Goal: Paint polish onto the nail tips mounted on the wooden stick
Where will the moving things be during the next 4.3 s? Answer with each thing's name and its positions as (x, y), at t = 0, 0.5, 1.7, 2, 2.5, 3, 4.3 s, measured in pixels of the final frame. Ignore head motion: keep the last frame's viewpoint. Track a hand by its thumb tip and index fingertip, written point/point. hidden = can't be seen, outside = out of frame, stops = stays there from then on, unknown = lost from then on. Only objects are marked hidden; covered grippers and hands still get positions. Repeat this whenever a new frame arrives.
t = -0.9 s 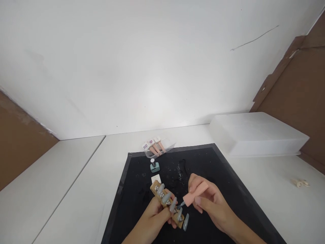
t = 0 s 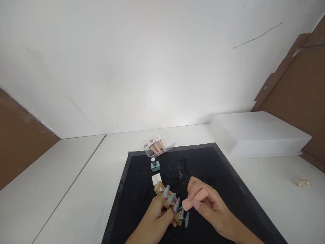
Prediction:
wooden stick with nail tips: (169, 204) (169, 202) (169, 204) (169, 205) (169, 208) (166, 198) (177, 212)
pink-handled nail polish brush: (194, 200) (195, 198) (192, 196) (193, 197) (193, 195) (196, 172) (192, 193)
grey-blue nail tip on metal peg: (177, 205) (177, 205) (178, 206) (175, 204) (177, 198) (183, 186) (182, 208)
left hand: (181, 206)/(178, 208) (178, 204)/(178, 204) (179, 205)/(178, 206) (178, 206)/(175, 204) (175, 210)/(176, 206) (172, 197)/(172, 198) (184, 217)/(184, 212)
right hand: (197, 201)/(194, 214) (195, 198)/(194, 211) (188, 194)/(187, 206) (193, 197)/(189, 206) (193, 195)/(188, 204) (194, 175)/(187, 173) (184, 208)/(189, 208)

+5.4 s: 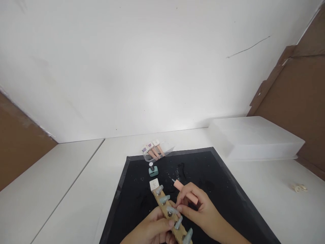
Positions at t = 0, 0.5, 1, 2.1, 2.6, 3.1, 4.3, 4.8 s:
wooden stick with nail tips: (170, 214) (170, 221) (168, 216) (169, 214) (169, 213) (169, 213) (171, 215) (173, 217)
pink-handled nail polish brush: (185, 191) (193, 183) (192, 200) (193, 201) (191, 201) (193, 204) (195, 205) (191, 206)
left hand: (176, 219)/(178, 214) (172, 210)/(175, 214) (173, 208)/(173, 209) (173, 200)/(173, 204) (174, 201)/(173, 205) (173, 202)/(172, 206) (177, 206)/(175, 209) (174, 207)/(176, 212)
right hand: (178, 207)/(180, 206) (195, 183)/(185, 187) (198, 197)/(185, 205) (190, 195)/(187, 214) (190, 201)/(182, 206) (191, 198)/(187, 215) (193, 197)/(191, 217) (192, 198)/(185, 211)

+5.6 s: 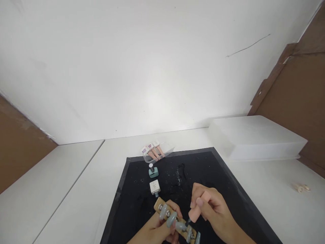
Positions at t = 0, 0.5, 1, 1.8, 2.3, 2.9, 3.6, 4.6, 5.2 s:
pink-handled nail polish brush: (198, 207) (195, 211) (195, 209) (198, 209) (196, 211) (196, 210) (195, 209) (195, 213) (194, 213)
grey-blue nail tip on metal peg: (180, 226) (182, 228) (182, 227) (183, 228) (184, 228) (183, 228) (184, 228) (180, 218) (179, 217)
right hand: (195, 197)/(195, 221) (194, 201)/(193, 222) (194, 198)/(192, 219) (196, 200)/(194, 219) (194, 203)/(192, 220) (192, 198)/(194, 218) (191, 197)/(193, 219) (193, 208)/(188, 219) (191, 210)/(185, 218)

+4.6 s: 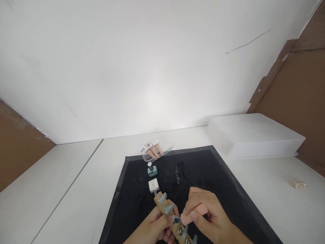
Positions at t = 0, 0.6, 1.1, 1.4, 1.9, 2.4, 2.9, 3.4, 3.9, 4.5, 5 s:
pink-handled nail polish brush: (192, 215) (191, 215) (191, 212) (191, 211) (192, 209) (199, 207) (191, 212) (195, 210) (198, 212) (201, 208) (204, 208)
right hand: (190, 210)/(185, 222) (189, 212)/(182, 220) (189, 208)/(184, 216) (187, 205)/(184, 217) (190, 199)/(189, 217) (196, 197)/(193, 219) (192, 214)/(183, 215) (194, 208)/(185, 215) (195, 204)/(189, 217) (199, 199)/(194, 218) (200, 196)/(199, 221)

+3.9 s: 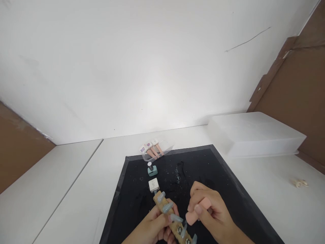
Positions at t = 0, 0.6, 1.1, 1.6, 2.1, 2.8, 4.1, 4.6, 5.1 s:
wooden stick with nail tips: (172, 219) (175, 217) (177, 217) (178, 219) (179, 218) (180, 218) (177, 217) (172, 217) (171, 217)
pink-handled nail polish brush: (197, 211) (200, 207) (202, 207) (201, 209) (199, 208) (199, 210) (199, 207) (193, 213) (198, 209)
grey-blue nail tip on metal peg: (177, 218) (178, 218) (179, 219) (183, 226) (185, 229) (187, 231) (179, 212) (174, 211) (172, 210)
left hand: (177, 212)/(176, 216) (178, 209)/(178, 214) (178, 210)/(179, 213) (179, 216)/(184, 218) (180, 219)/(186, 217) (184, 220)/(188, 218) (179, 210)/(180, 211) (173, 208)/(175, 210) (171, 206)/(173, 208)
right hand: (193, 203)/(187, 217) (197, 198)/(193, 217) (199, 195)/(198, 221) (198, 196)/(197, 217) (197, 199)/(193, 216) (197, 200)/(198, 219) (200, 207)/(190, 210) (192, 217)/(181, 220) (199, 208)/(189, 213)

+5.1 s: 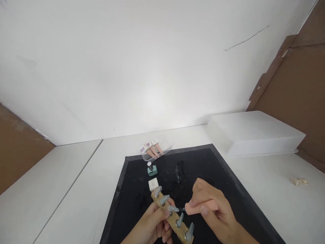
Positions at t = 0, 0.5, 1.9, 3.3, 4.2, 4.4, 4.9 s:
wooden stick with nail tips: (172, 216) (172, 215) (155, 214) (164, 214) (164, 222) stops
pink-handled nail polish brush: (200, 207) (201, 210) (202, 189) (195, 190) stops
grey-blue nail tip on metal peg: (173, 209) (173, 208) (157, 216) (166, 206) (169, 213) stops
left hand: (172, 205)/(173, 207) (171, 205)/(173, 207) (166, 222)/(159, 211) (171, 217)/(169, 209) (167, 212)/(164, 216) (166, 210)/(165, 216) (168, 221)/(165, 219)
right hand: (201, 206)/(190, 212) (199, 210)/(190, 214) (203, 176)/(197, 196) (193, 179)/(191, 189) stops

